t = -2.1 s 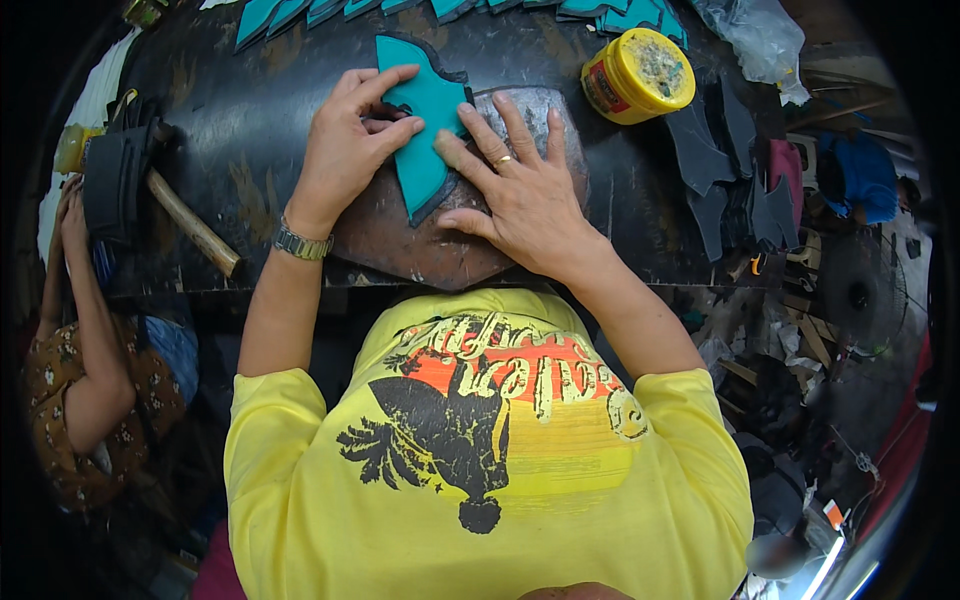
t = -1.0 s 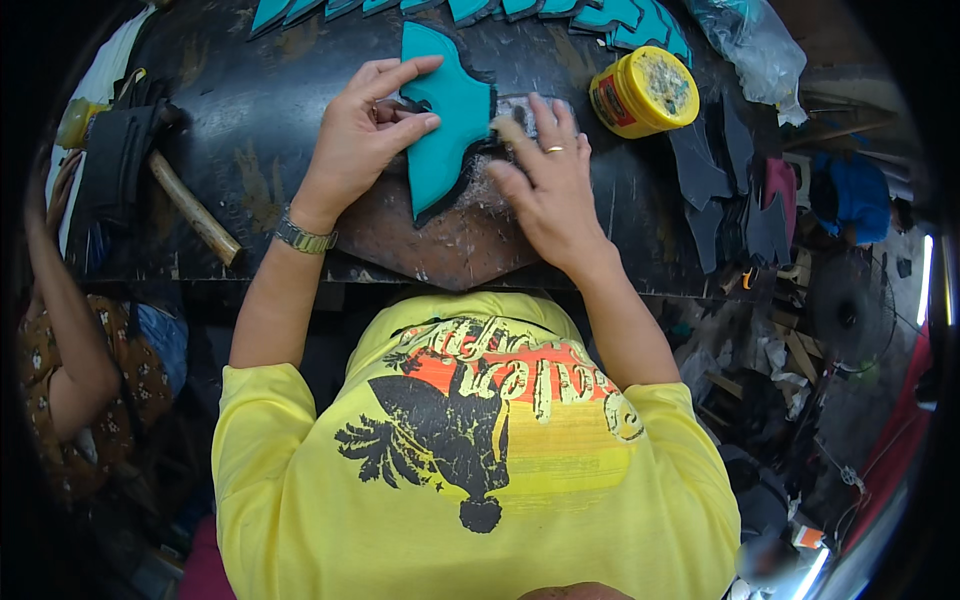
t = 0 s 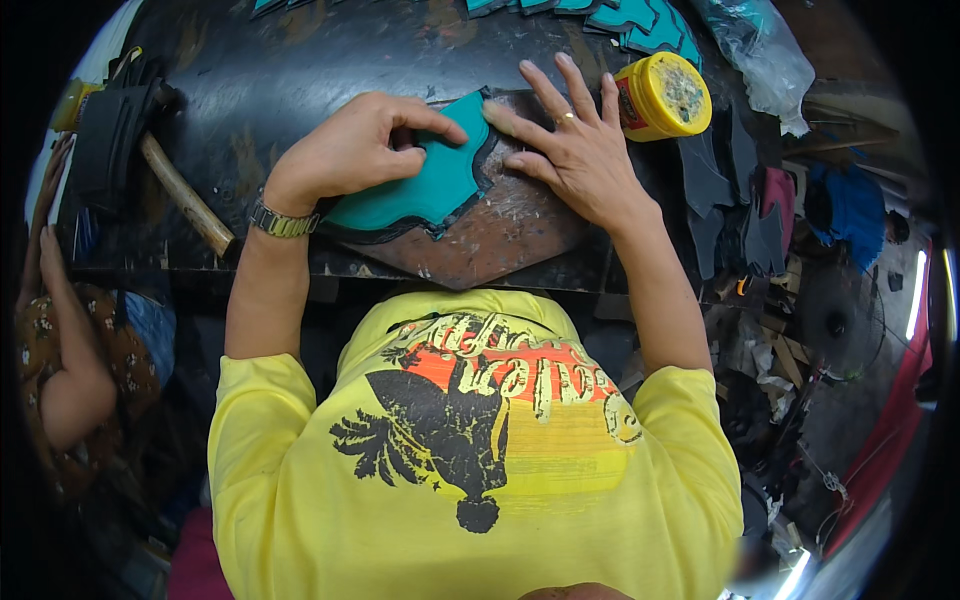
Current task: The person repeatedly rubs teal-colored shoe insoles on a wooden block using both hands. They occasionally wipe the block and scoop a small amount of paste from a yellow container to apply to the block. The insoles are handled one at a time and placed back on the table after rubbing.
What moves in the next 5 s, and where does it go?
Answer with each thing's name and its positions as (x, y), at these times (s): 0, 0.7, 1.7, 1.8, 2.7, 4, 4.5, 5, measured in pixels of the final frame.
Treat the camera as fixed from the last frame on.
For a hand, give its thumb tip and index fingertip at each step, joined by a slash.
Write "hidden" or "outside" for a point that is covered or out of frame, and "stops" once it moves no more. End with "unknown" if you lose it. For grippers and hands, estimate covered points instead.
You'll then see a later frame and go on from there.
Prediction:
teal shoe piece with black edging: (426, 177) (431, 114) (426, 123) (425, 122) (425, 124) hidden hidden hidden
yellow paste container: (662, 97) (662, 97) (662, 97) (662, 97) (662, 97) (662, 97) (631, 77) (615, 67)
left hand: (413, 156)/(456, 137) (421, 104)/(432, 74) (418, 111)/(429, 76) (416, 111)/(428, 75) (417, 112)/(427, 77) (579, 46)/(583, 12) (655, 35)/(643, 30) (633, 20)/(631, 14)
right hand: (506, 158)/(488, 114) (567, 190)/(557, 145) (440, 276)/(417, 215) (429, 280)/(403, 224) (437, 247)/(423, 186) (614, 172)/(666, 143) (672, 61)/(687, 35) (665, 51)/(666, 37)

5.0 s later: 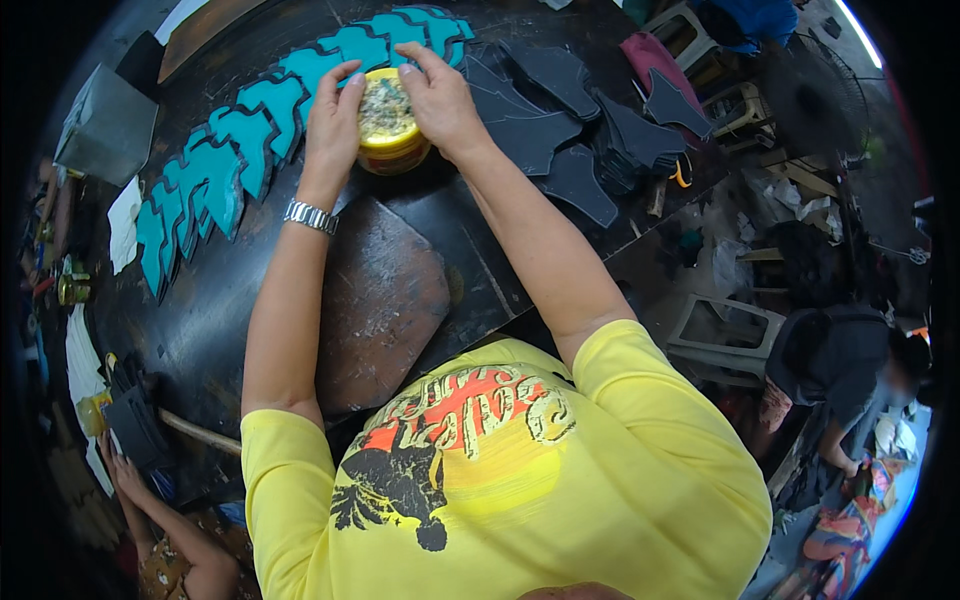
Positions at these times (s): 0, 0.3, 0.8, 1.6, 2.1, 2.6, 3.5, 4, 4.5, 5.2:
left hand: (357, 76)/(360, 66) (357, 78)/(353, 62) (338, 68)/(337, 66) (294, 302)/(281, 269) (302, 369)/(258, 343) (373, 403)/(280, 337) (364, 397)/(284, 357) (355, 390)/(276, 348) (315, 373)/(261, 355) (360, 389)/(249, 343)
right hand: (404, 67)/(401, 52) (396, 68)/(397, 50) (386, 80)/(444, 23) (496, 155)/(511, 81) (380, 262)/(350, 200) (370, 324)/(333, 245) (369, 365)/(317, 299) (315, 342)/(258, 262) (306, 326)/(257, 284) (319, 371)/(264, 322)

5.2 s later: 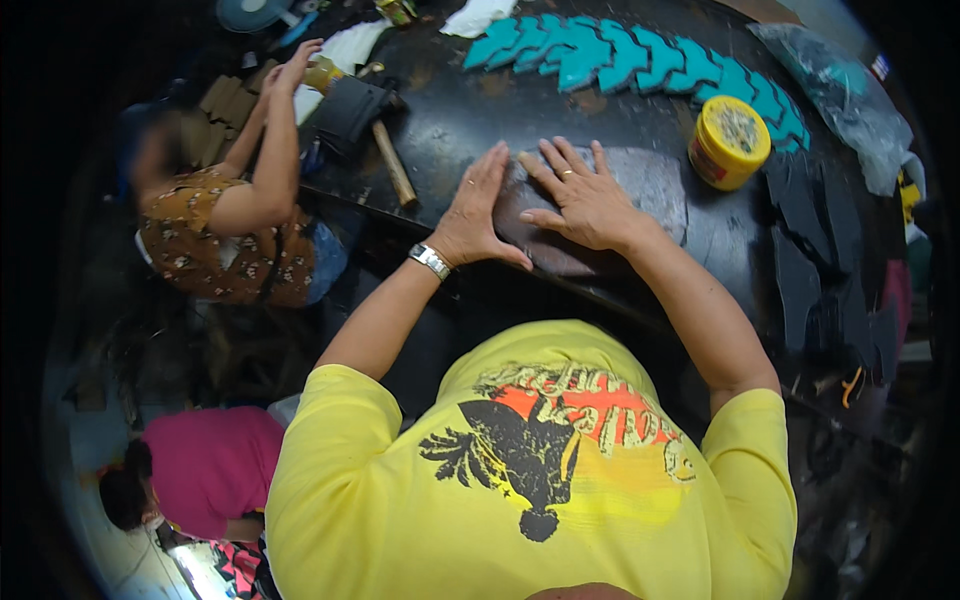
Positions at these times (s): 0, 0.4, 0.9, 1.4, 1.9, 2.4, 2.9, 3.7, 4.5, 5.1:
brown wooden block: (590, 210) (590, 210) (590, 210) (590, 210) (590, 210) (590, 210) (590, 210) (611, 218) (615, 204) (612, 206)
left hand: (526, 265)/(506, 149) (515, 253)/(494, 145) (518, 261)/(506, 155) (519, 255)/(496, 152) (556, 219)/(544, 152) (546, 191)/(535, 139) (546, 178)/(556, 147) (578, 278)/(590, 199) (551, 153)/(553, 122) (552, 152)/(564, 127)
right hand: (525, 217)/(527, 154) (542, 126)/(549, 80) (536, 221)/(536, 155) (513, 245)/(517, 181) (608, 160)/(621, 107) (598, 260)/(613, 195) (572, 256)/(576, 190) (623, 278)/(633, 218) (549, 272)/(546, 206) (542, 214)/(554, 149)

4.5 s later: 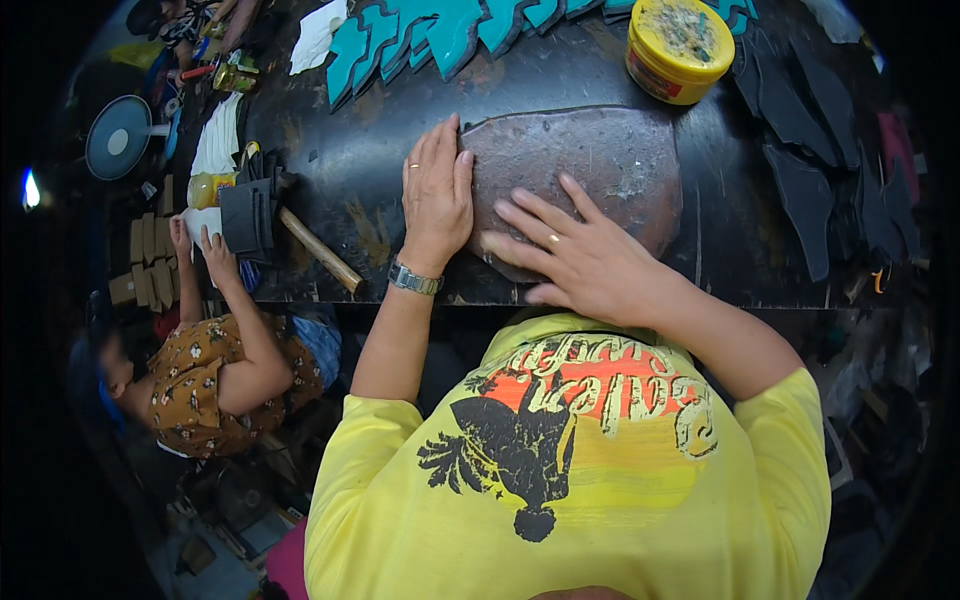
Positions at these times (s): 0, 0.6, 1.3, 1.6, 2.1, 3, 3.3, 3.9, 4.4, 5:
left hand: (471, 156)/(455, 117) (471, 156)/(470, 119) (470, 150)/(462, 115) (459, 147)/(451, 112) (495, 157)/(471, 117) (502, 179)/(471, 123) (472, 156)/(463, 121) (395, 150)/(399, 106) (361, 153)/(390, 109) (356, 150)/(401, 111)
right hand: (532, 295)/(496, 229) (496, 233)/(472, 155) (560, 238)/(550, 158) (503, 227)/(486, 150) (632, 217)/(650, 144) (603, 229)/(598, 158) (555, 262)/(522, 202) (500, 235)/(469, 165) (480, 289)/(452, 218) (480, 259)/(448, 185)

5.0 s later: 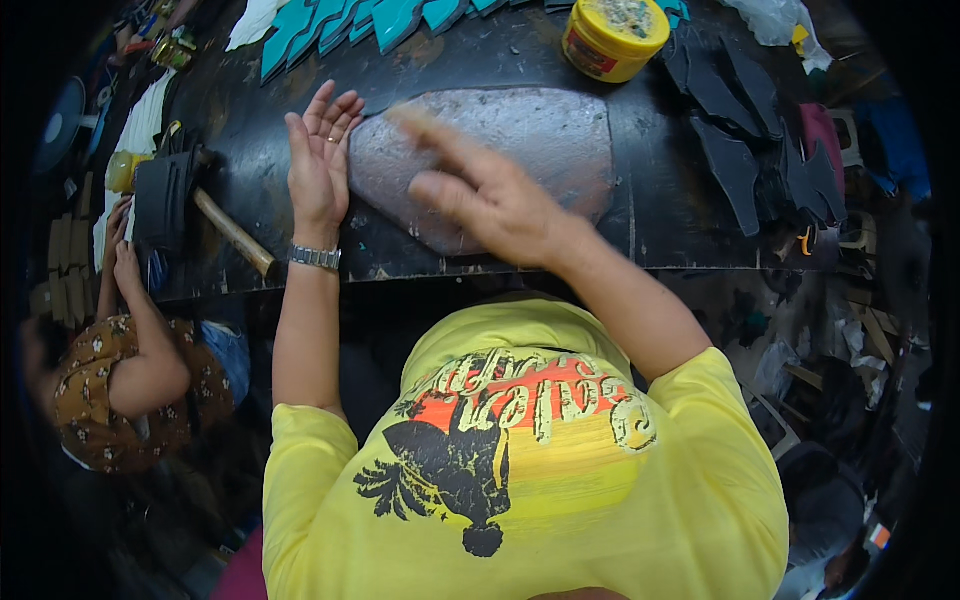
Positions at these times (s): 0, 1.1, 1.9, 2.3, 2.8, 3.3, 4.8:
left hand: (285, 115)/(333, 85) (396, 137)/(380, 100) (503, 178)/(488, 111) (503, 181)/(488, 112) (531, 263)/(522, 173) (424, 171)/(416, 129) (424, 168)/(418, 129)
right hand: (415, 207)/(384, 135) (552, 165)/(595, 99) (558, 267)/(560, 189) (540, 139)/(563, 80) (522, 177)/(532, 108) (524, 62)/(509, 16) (630, 147)/(626, 101)

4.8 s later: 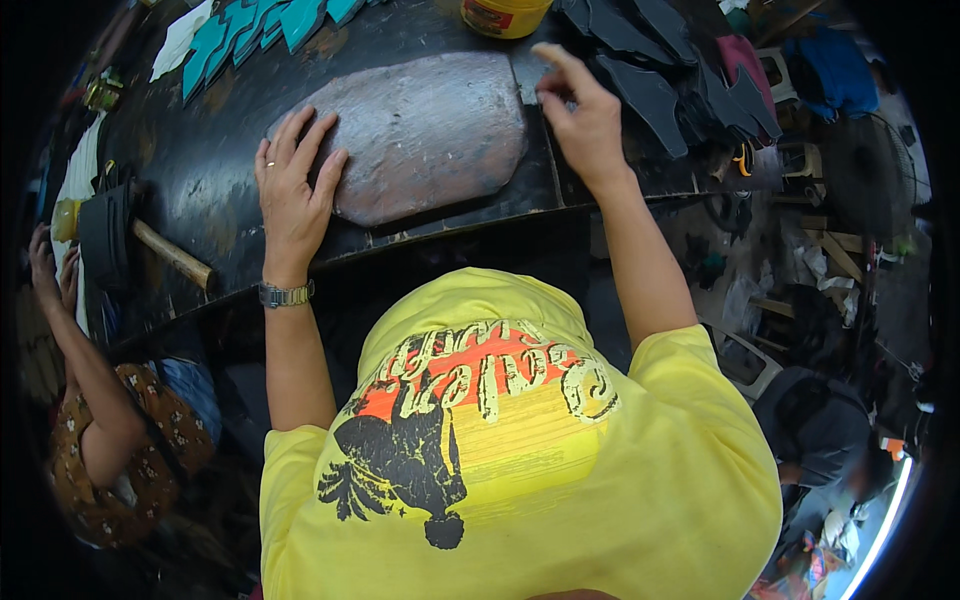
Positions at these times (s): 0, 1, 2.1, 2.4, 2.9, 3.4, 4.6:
small lump of dried glue: hidden (493, 124) (455, 191) (473, 192) (458, 214) (564, 76) hidden
left hand: (341, 152)/(330, 116) (360, 171)/(353, 129) (423, 191)/(429, 172) (449, 203)/(456, 188) (452, 223)/(447, 212) (474, 279)/(489, 264) (536, 14)/outside
right hand: (541, 97)/(530, 52) (505, 113)/(511, 66) (491, 197)/(509, 131) (487, 202)/(503, 140) (476, 213)/(492, 132) (570, 55)/(563, 26) (565, 9)/outside

